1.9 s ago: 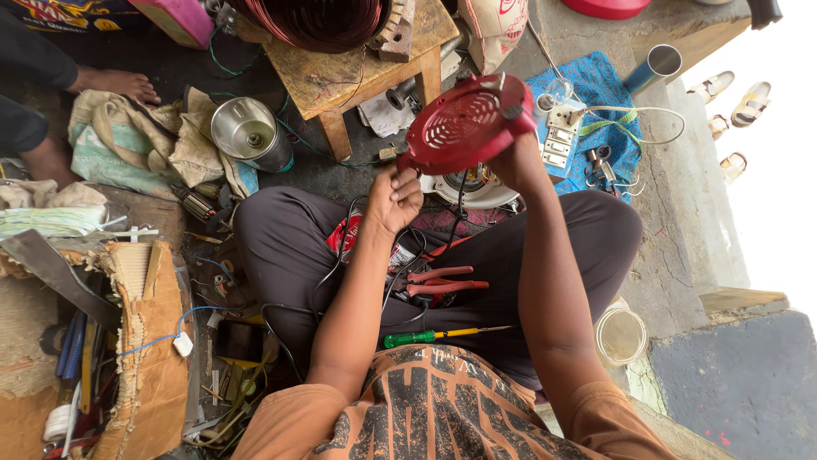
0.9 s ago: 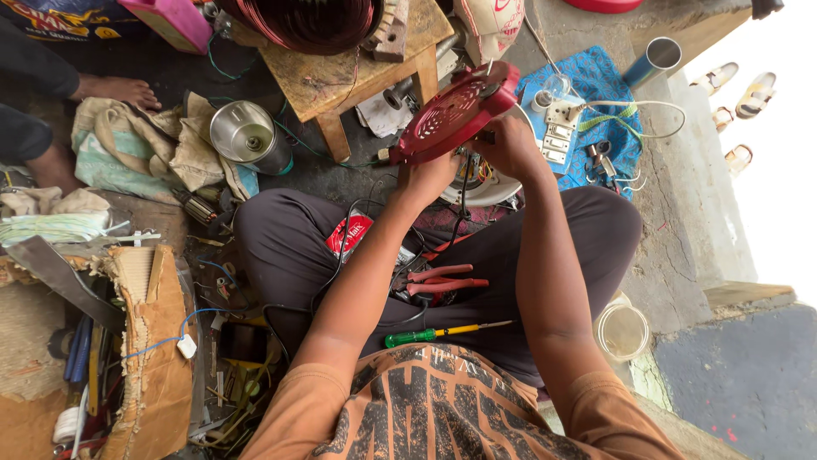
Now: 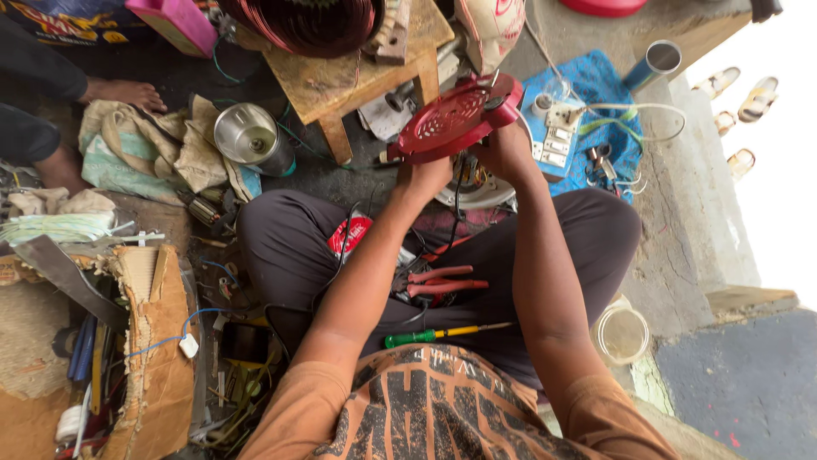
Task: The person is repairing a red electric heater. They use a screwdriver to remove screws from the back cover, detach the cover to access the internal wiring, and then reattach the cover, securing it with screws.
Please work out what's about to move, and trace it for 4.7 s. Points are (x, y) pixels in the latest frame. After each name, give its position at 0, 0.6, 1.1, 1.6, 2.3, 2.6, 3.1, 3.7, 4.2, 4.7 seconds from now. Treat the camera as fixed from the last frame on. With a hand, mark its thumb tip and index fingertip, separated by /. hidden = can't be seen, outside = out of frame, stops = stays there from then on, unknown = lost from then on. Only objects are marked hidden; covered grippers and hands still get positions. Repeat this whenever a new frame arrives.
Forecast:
red round vented cover: (457, 119) (462, 125) (456, 120) (450, 120) (435, 117) (442, 116) (452, 116) (446, 118) (455, 122) (457, 123)
left hand: (447, 149)/(453, 136) (458, 151)/(464, 142) (448, 143)/(455, 127) (446, 140)/(457, 118) (439, 145)/(442, 135) (444, 144)/(449, 131) (447, 140)/(453, 133) stops
right hand: (471, 139)/(475, 123) (484, 136)/(491, 121) (475, 134)/(483, 117) (465, 136)/(478, 118) (461, 141)/(465, 135) (458, 144)/(465, 138) (464, 157)/(469, 143) (457, 145)/(464, 121) (462, 136)/(464, 122) (465, 136)/(466, 126)

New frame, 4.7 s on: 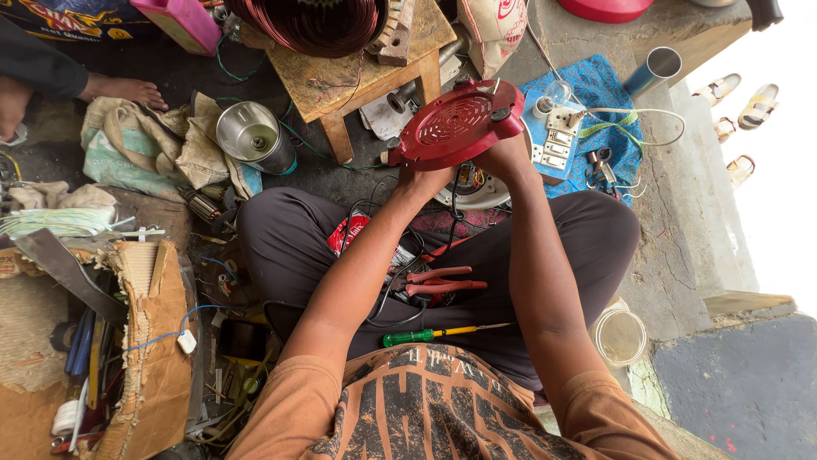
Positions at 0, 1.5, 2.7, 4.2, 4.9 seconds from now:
green-handled screwdriver: (434, 333) (434, 333) (434, 333) (539, 147) (506, 151)
left hand: (455, 149)/(458, 135) (448, 151)/(458, 138) (451, 145)/(459, 133) (482, 141)/(489, 112) (464, 142)/(481, 123)
right hand: (467, 139)/(469, 128) (465, 140)/(474, 126) (470, 133)/(474, 123) (521, 141)/(568, 120) (496, 155)/(531, 135)

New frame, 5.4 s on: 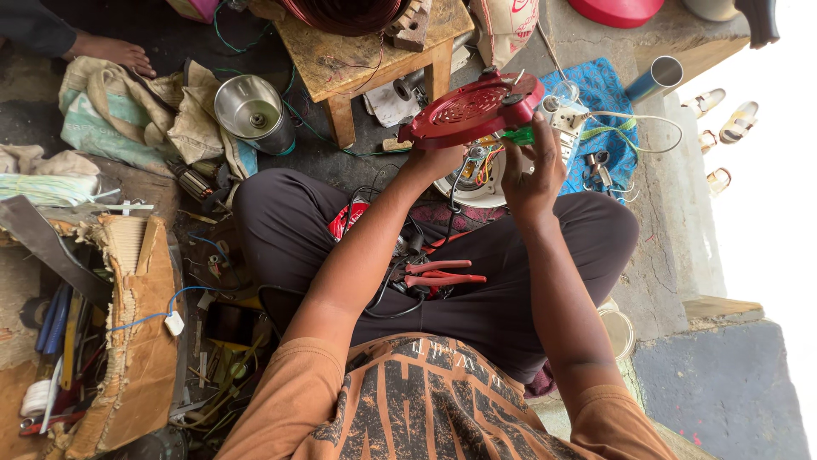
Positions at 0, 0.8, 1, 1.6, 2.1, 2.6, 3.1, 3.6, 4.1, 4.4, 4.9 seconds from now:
red round vented cover: (472, 110) (475, 108) (474, 108) (466, 107) (459, 104) (468, 107) (475, 127) (452, 121) (457, 122) (415, 101) (463, 123)
green-handled screwdriver: (513, 137) (521, 129) (520, 129) (510, 124) (495, 134) (508, 126) (571, 186) (483, 186) (502, 198) (561, 172) (535, 136)
left hand: (463, 139)/(469, 131) (466, 143)/(466, 133) (465, 141)/(465, 136) (461, 138)/(463, 137) (459, 139)/(462, 136) (465, 127)/(479, 105) (459, 165)/(465, 159) (469, 186)/(487, 175) (451, 177)/(473, 181) (445, 166)/(448, 178) (472, 195)/(457, 195)
right hand: (506, 137)/(539, 113) (523, 134)/(548, 105) (521, 132)/(544, 104) (508, 127)/(517, 87) (498, 133)/(497, 91) (497, 127)/(514, 91) (598, 167)/(632, 156) (518, 198)/(524, 200) (555, 200)/(577, 205) (594, 179)/(635, 169) (572, 119)/(602, 88)

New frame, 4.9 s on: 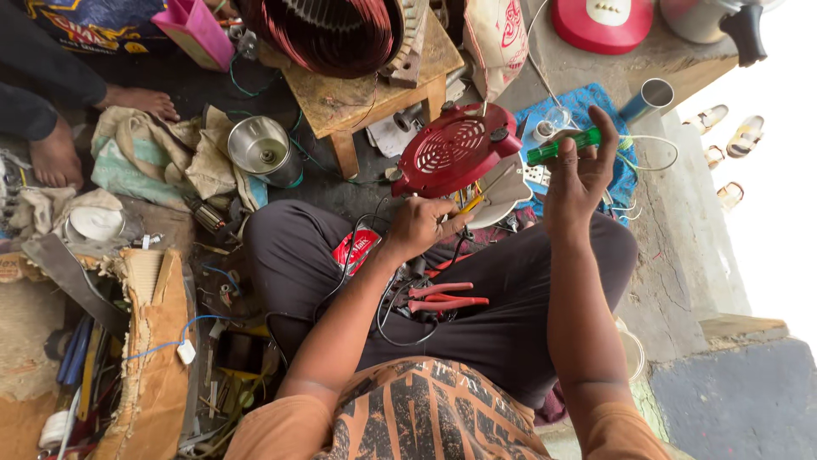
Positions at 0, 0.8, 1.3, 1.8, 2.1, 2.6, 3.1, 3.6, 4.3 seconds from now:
red round vented cover: (457, 149) (452, 148) (453, 146) (429, 132) (429, 132) (423, 131) (422, 128) (436, 138) (436, 136)
green-handled screwdriver: (526, 160) (502, 178) (485, 179) (507, 149) (497, 144) (479, 139) (495, 134) (484, 132) (471, 134)
left hand: (468, 217)/(455, 217) (466, 217)/(454, 221) (464, 200)/(455, 198) (426, 172)/(433, 156) (425, 172)/(432, 155) (428, 171)/(421, 150) (435, 163)/(431, 144) (446, 159)/(445, 159) (446, 160)/(451, 138)
right hand: (558, 144)/(585, 113) (529, 159)/(543, 114) (487, 174)/(520, 136) (511, 148)/(544, 115) (491, 146)/(512, 114) (466, 140)/(480, 107) (490, 129)/(504, 83) (478, 135)/(486, 87) (461, 142)/(462, 97)

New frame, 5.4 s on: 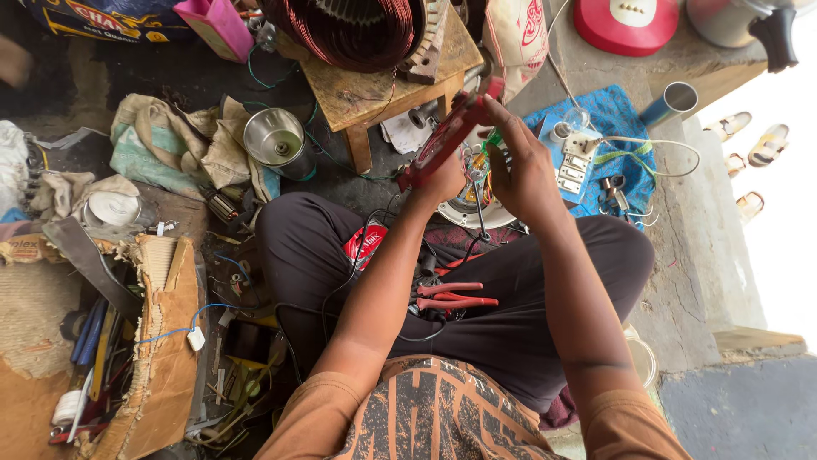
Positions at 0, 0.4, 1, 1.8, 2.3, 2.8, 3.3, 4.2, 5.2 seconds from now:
red round vented cover: (448, 135) (450, 134) (452, 140) (454, 136) (467, 146) (472, 144) (474, 142) (479, 153) (402, 199)
white appliance body: (477, 183) (477, 183) (477, 183) (477, 183) (477, 183) (477, 183) (477, 183) (477, 183) (501, 108)
green-handled screwdriver: (490, 141) (491, 135) (495, 139) (497, 136) (563, 150) (547, 160) (558, 128) (565, 120) (487, 206)
left hand: (460, 153)/(465, 124) (457, 158)/(460, 128) (465, 147)/(481, 110) (464, 147)/(478, 116) (469, 203)/(464, 198) (423, 191)/(423, 197) (350, 177)/(371, 174) (411, 174)/(414, 153) (429, 191)/(416, 152)
right hand: (485, 145)/(489, 101) (486, 140)/(489, 90) (491, 148)/(505, 98) (488, 140)/(502, 90) (556, 142)/(590, 106) (520, 147)/(541, 127) (535, 118)/(549, 124) (545, 133)/(561, 117) (487, 184)/(485, 162)

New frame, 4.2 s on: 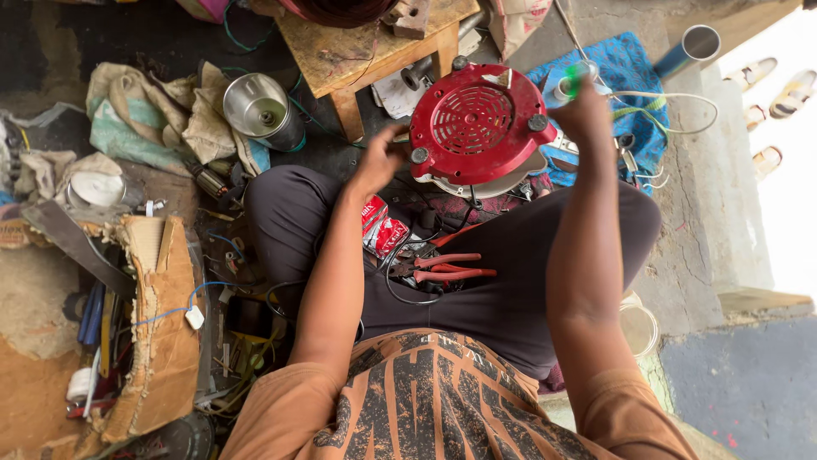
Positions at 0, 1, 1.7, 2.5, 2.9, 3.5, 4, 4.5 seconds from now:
red round vented cover: (477, 125) (397, 176) (406, 233) (407, 264) (407, 280) (418, 155) (405, 122) (404, 118)
white appliance body: (488, 176) (497, 86) (449, 41) (418, 176) (474, 89) (469, 150) (470, 142) (485, 147)
green-handled screwdriver: (571, 87) (484, 189) (515, 193) (518, 275) (576, 235) (530, 107) (518, 104) (529, 109)
left hand: (406, 149)/(409, 125) (425, 167)/(411, 125) (444, 153)/(433, 122) (420, 173)/(417, 162) (431, 177)/(431, 174) (401, 177)/(393, 178) (416, 155)/(398, 131) (433, 204)/(410, 164)
right hand: (549, 102)/(567, 84) (485, 164)/(482, 140) (471, 163)/(476, 171) (469, 297)/(490, 296) (536, 192)/(538, 207) (508, 122)/(519, 116) (501, 120)/(514, 118) (507, 118)/(517, 117)

